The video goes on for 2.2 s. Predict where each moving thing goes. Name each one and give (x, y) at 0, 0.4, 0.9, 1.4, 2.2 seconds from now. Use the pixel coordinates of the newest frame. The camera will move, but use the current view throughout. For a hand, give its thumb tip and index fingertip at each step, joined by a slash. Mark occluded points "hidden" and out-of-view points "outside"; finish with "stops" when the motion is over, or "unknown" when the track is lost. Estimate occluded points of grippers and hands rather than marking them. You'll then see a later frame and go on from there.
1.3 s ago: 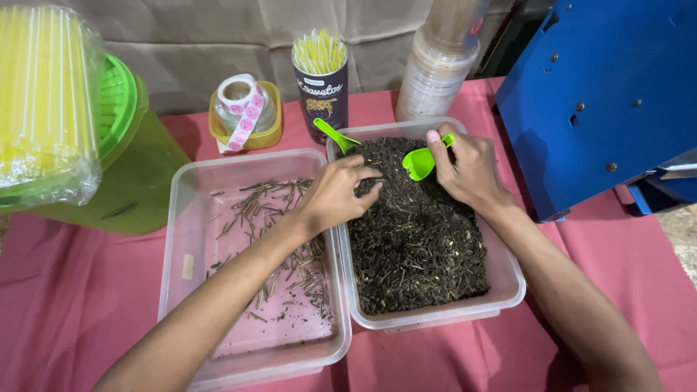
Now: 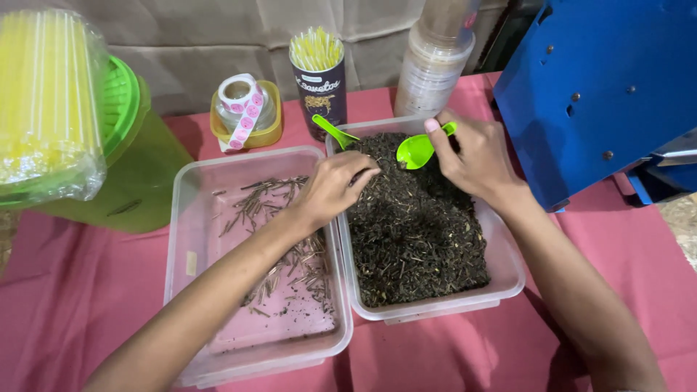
green plastic scoop: (418, 149) (345, 182) (355, 166) (437, 122) (422, 138)
left hand: (375, 173)/(377, 173) (319, 200)/(325, 199) (331, 191)/(317, 196) (375, 180)/(370, 179) (375, 170)/(380, 164)
right hand: (431, 122)/(442, 142) (351, 148)/(369, 164) (360, 148)/(372, 157) (443, 110)/(447, 112) (441, 112)/(444, 136)

